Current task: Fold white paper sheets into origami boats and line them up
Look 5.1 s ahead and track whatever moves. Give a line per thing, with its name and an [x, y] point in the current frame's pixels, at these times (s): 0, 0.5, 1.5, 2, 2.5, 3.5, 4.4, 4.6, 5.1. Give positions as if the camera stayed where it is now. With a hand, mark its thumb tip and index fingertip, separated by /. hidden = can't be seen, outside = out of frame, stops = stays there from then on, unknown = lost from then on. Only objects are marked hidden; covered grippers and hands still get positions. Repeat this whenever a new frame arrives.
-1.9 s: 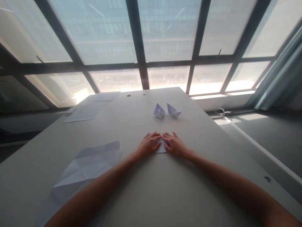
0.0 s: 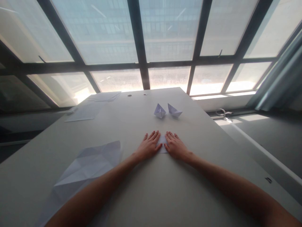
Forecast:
left hand: [162, 144]/[161, 134] [162, 144]/[163, 134] [162, 144]/[164, 135] [159, 142]/[160, 133] [159, 141]/[163, 137] [163, 147]/[166, 136] [163, 156]/[167, 138] [163, 155]/[167, 138] [164, 153]/[168, 142]

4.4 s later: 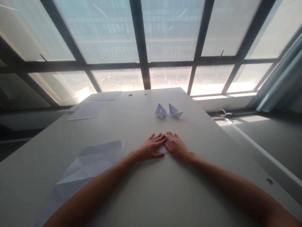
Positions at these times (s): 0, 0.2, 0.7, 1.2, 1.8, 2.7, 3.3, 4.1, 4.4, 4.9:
left hand: [164, 156]/[168, 138] [164, 155]/[168, 138] [165, 153]/[169, 142] [164, 149]/[168, 142] [162, 144]/[166, 142] [158, 139]/[160, 136] [163, 147]/[168, 140] [160, 142]/[160, 133] [163, 145]/[165, 135] [164, 147]/[166, 136]
right hand: [166, 144]/[165, 134] [166, 144]/[164, 135] [166, 143]/[163, 138] [164, 150]/[160, 142] [164, 149]/[160, 144] [170, 134]/[168, 136] [174, 138]/[170, 132] [164, 147]/[163, 136] [164, 146]/[163, 135] [167, 141]/[169, 131]

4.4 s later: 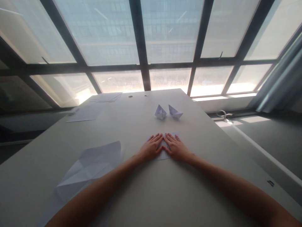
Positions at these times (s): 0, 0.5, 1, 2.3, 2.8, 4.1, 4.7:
right hand: [164, 147]/[163, 136] [167, 143]/[169, 133] [173, 138]/[175, 130] [169, 138]/[167, 140] [167, 143]/[164, 140] [170, 141]/[169, 134] [178, 127]/[180, 123]

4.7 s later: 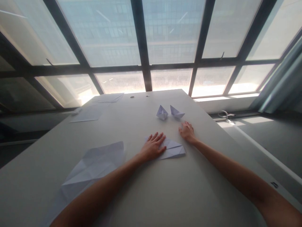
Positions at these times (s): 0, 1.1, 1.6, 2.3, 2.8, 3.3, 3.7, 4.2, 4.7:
right hand: [180, 128]/[182, 124] [180, 119]/[181, 118] [177, 119]/[178, 119] [170, 134]/[169, 128] [170, 139]/[168, 131] [168, 143]/[164, 134] [168, 141]/[166, 133] stops

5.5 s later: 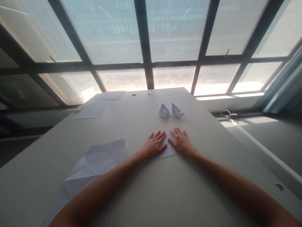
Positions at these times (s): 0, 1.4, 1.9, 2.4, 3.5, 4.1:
right hand: [169, 139]/[171, 131] [175, 135]/[175, 129] [169, 140]/[171, 131] [166, 145]/[164, 134] [177, 136]/[174, 130] [176, 136]/[175, 130]

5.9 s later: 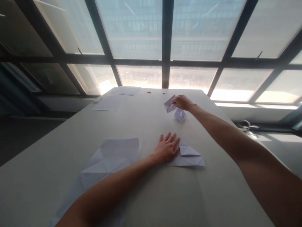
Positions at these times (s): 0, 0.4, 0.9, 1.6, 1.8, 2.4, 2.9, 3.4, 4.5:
left hand: [180, 147]/[180, 138] [180, 147]/[180, 138] [180, 147]/[180, 138] [180, 148]/[180, 136] [180, 147]/[181, 137] [182, 151]/[181, 138] [185, 153]/[183, 138] [178, 145]/[181, 137] [174, 140]/[173, 130]

